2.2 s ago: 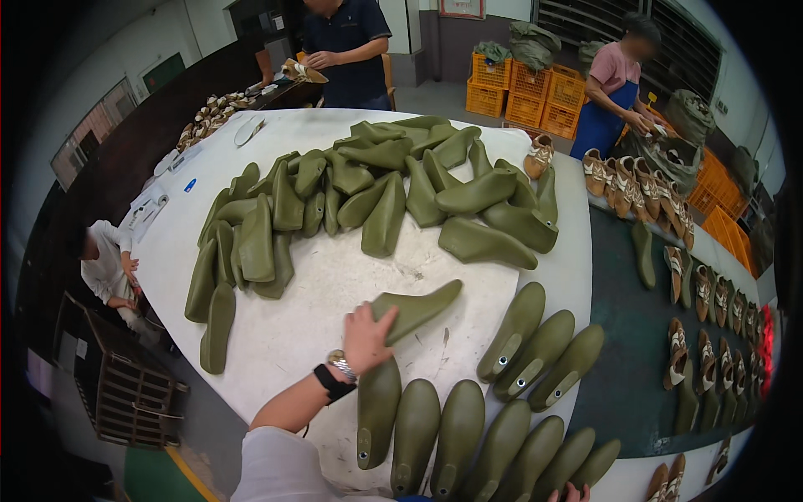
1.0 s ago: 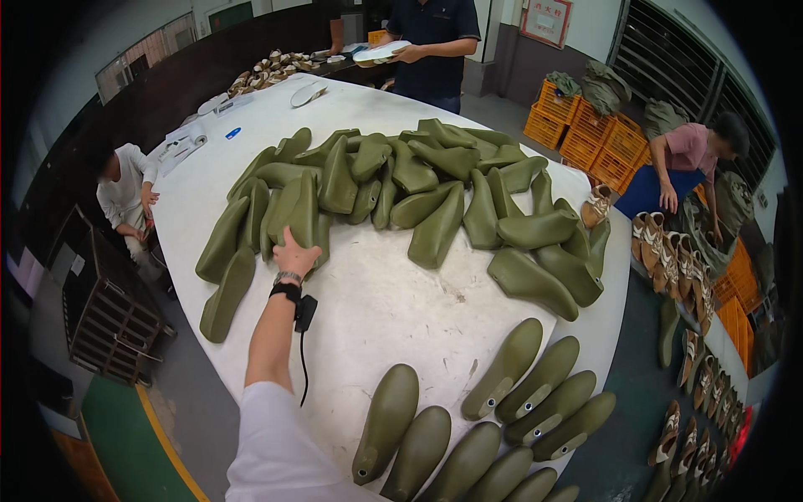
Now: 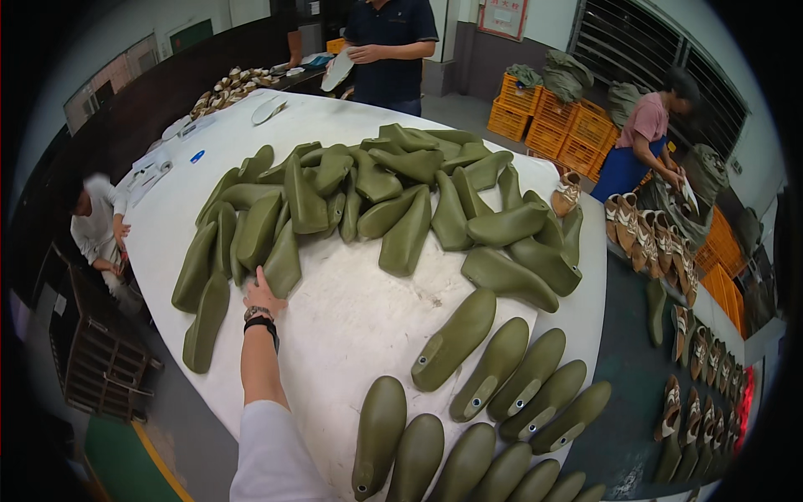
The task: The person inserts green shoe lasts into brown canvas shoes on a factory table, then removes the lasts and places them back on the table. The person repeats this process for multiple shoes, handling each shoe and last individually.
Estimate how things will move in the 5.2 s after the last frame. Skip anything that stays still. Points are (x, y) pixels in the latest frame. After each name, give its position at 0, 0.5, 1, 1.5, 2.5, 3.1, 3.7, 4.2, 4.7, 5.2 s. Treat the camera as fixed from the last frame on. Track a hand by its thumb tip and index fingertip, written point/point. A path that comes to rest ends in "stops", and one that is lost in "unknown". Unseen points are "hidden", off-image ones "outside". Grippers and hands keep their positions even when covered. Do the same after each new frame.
green shoe last: (284, 261) (310, 299) (437, 325) stops
green shoe last: (304, 198) (304, 198) (304, 198) (300, 248) stops
green shoe last: (350, 208) (350, 208) (350, 208) (350, 208) (350, 199) (344, 238) hidden hidden hidden hidden
brown shoe with white stripes: hidden hidden hidden (562, 194) (562, 194) (562, 194) (422, 436) (521, 483) (548, 498) outside
left hand: (280, 305)/(256, 270) (310, 312)/(310, 321) (429, 351)/(423, 329) (307, 287)/(280, 258) (354, 230)/(355, 224) (356, 315)/(354, 274) (407, 414)/(406, 412) outside outside outside

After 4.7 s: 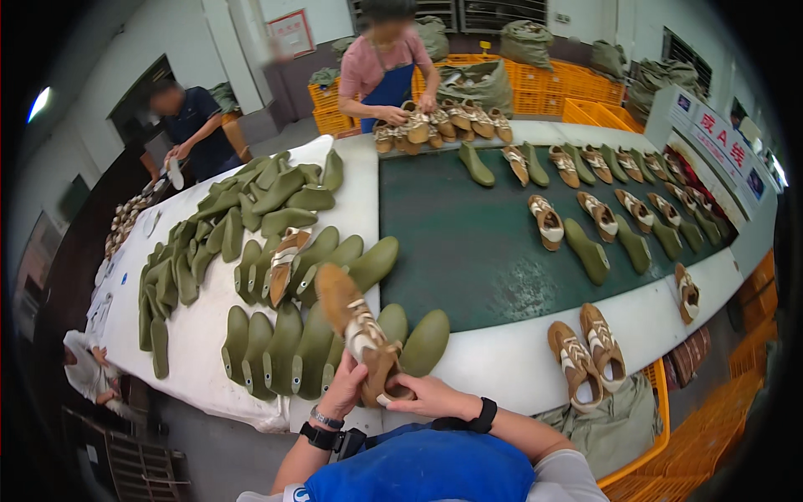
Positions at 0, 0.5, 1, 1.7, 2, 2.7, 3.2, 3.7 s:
green shoe last: (423, 345) (423, 345) (432, 331) (513, 256) (536, 250) stops
brown shoe with white stripes: (359, 333) (375, 356) (350, 323) (372, 321) (388, 305) (414, 311) (433, 338) (444, 358)
left hand: (355, 357)/(362, 338) (371, 393)/(360, 366) (341, 358)/(340, 336) (359, 361)/(355, 336) (358, 328)/(380, 326) (397, 327)/(394, 308) (412, 366)/(408, 357) (414, 378)/(416, 360)
right hand: (390, 408)/(393, 390) (390, 414)/(393, 405) (417, 378)/(420, 374) (521, 278)/(516, 277) (496, 290)/(492, 271) (414, 375)/(411, 360) (431, 373)/(421, 357) (460, 392)/(459, 390)

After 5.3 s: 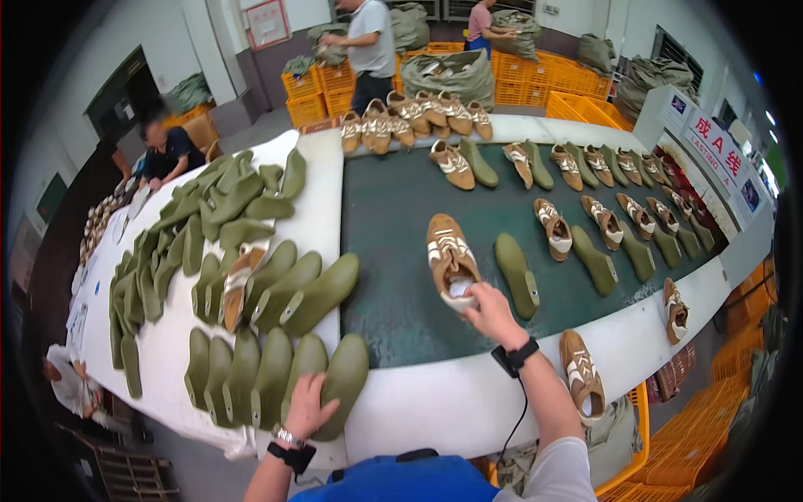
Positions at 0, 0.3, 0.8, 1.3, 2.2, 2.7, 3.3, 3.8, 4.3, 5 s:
green shoe last: (343, 380) (343, 380) (343, 380) (343, 380) (337, 382) (437, 296) (445, 273) (465, 274) stops
brown shoe with white stripes: (452, 261) (481, 237) (495, 238) stops
brown shoe with white stripes: (240, 285) (240, 285) (240, 285) (240, 285) (240, 285) (240, 285) (240, 285) (240, 285) (230, 267) (337, 412)
left hand: (334, 392)/(326, 369) (335, 405)/(325, 387) (332, 399)/(322, 384) (340, 400)/(327, 384) (315, 407)/(309, 391) (313, 409)/(310, 399) (305, 406)/(305, 398) (287, 376)/(284, 356) (225, 305)/(219, 290) (293, 383)/(291, 363)
right hand: (466, 317)/(466, 302) (486, 269)/(484, 251) (521, 473)/(470, 475) unknown

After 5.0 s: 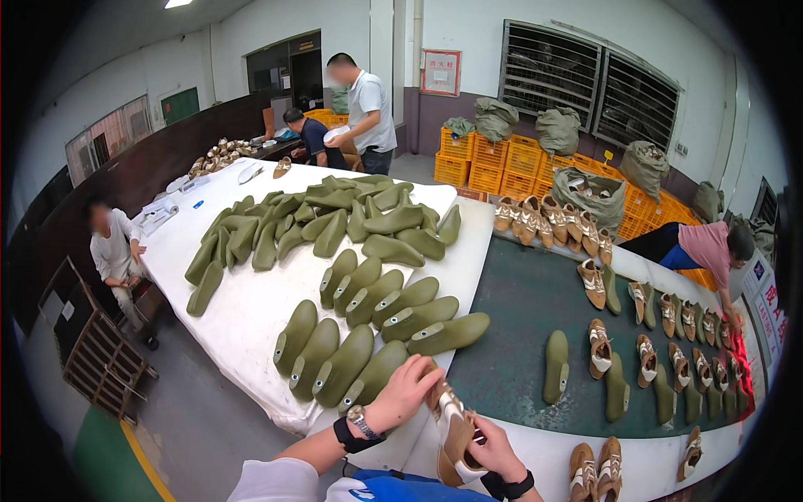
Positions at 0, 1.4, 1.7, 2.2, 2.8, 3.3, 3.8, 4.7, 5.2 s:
green shoe last: (409, 391) (409, 391) (409, 391) (409, 391) (410, 391) (431, 411) (461, 420) (468, 410) (451, 408)
green shoe last: (448, 334) (448, 334) (448, 334) (448, 334) (448, 334) (448, 334) (448, 334) (440, 367) (419, 393)
brown shoe with white stripes: (453, 427) (491, 427) (484, 406) (536, 355) (566, 331) stops
left hand: (423, 390)/(439, 373) (459, 440)/(478, 440) (463, 407)/(478, 388) (414, 416)/(419, 395) (391, 408)/(394, 393) (430, 428)/(420, 407) (414, 393)/(417, 377) (429, 391)/(416, 383) (426, 428)/(423, 410)
right hand: (465, 440)/(466, 416) (513, 429)/(523, 422) (471, 457)/(480, 439) (526, 391)/(532, 380) (534, 385)/(538, 372) (456, 443)/(459, 422) (458, 442)/(459, 427) (459, 430)/(463, 417) (424, 440)/(437, 415)

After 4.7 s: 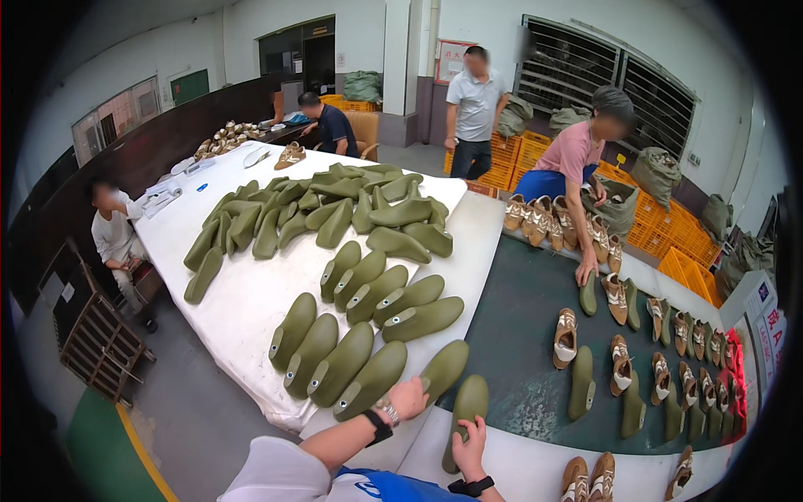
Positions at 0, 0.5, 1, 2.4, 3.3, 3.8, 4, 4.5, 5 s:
green shoe last: (467, 419) (449, 416) (457, 410) (537, 376) stops
green shoe last: (440, 371) (417, 399) (420, 397) (415, 403) stops
brown shoe with white stripes: (573, 481) (573, 481) (573, 481) (571, 492) (497, 457) (503, 457) (504, 463) (491, 459) (473, 445)
left hand: (428, 395)/(414, 386) (422, 434)/(420, 415) (413, 435)/(416, 427) (406, 433)/(412, 427) (481, 459)/(491, 449) (471, 454)/(490, 447) (476, 465)/(494, 465) (468, 462)/(485, 455) (456, 445)/(464, 424)
right hand: (455, 436)/(460, 424) (419, 446)/(434, 422) (429, 442)/(435, 423) outside (489, 466)/(490, 456) (488, 479)/(486, 476) (500, 473)/(511, 463) (499, 472)/(517, 461) (462, 480)/(472, 468)

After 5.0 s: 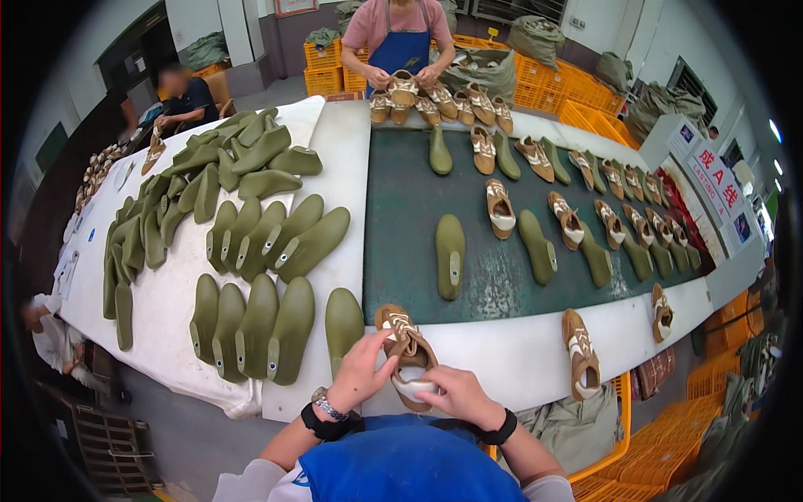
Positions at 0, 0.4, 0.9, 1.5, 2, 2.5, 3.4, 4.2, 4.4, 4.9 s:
green shoe last: (344, 326) (344, 326) (343, 329) (350, 335) (351, 333) (362, 330) (368, 315) (370, 326) (380, 328) (393, 326)
green shoe last: (291, 329) (291, 329) (291, 329) (291, 329) (291, 329) (323, 327) (325, 319) (317, 329) stops
green shoe last: (257, 325) (257, 325) (257, 325) (257, 325) (277, 319) (293, 324) (290, 314) (287, 323) stops
green shoe last: (230, 331) (230, 331) (230, 331) (230, 331) (247, 326) (264, 332) (263, 309) (283, 310) (296, 328) (330, 335)
green shoe last: (205, 318) (205, 318) (205, 318) (205, 318) (216, 309) (236, 325) (238, 307) (243, 333) (251, 310) (303, 332)
brown shoe with white stripes: (408, 355) (410, 241) (423, 219) stops
left hand: (393, 361)/(390, 336) (353, 364)/(351, 352) (354, 362)/(353, 353) (251, 341)/(237, 325) (223, 326)/(207, 309) (242, 349)/(232, 330) (288, 350)/(267, 327) (293, 340)/(276, 323) (259, 359)/(256, 334) (141, 333)/(127, 323)
right hand: (418, 396)/(422, 379) (410, 259)/(416, 252) (428, 301)/(425, 286) (339, 355)/(335, 337) (343, 345)/(337, 333) (339, 345)/(334, 323) (336, 343)/(334, 335) (355, 336)/(354, 328) (376, 331)/(376, 317) (393, 352)/(401, 328)

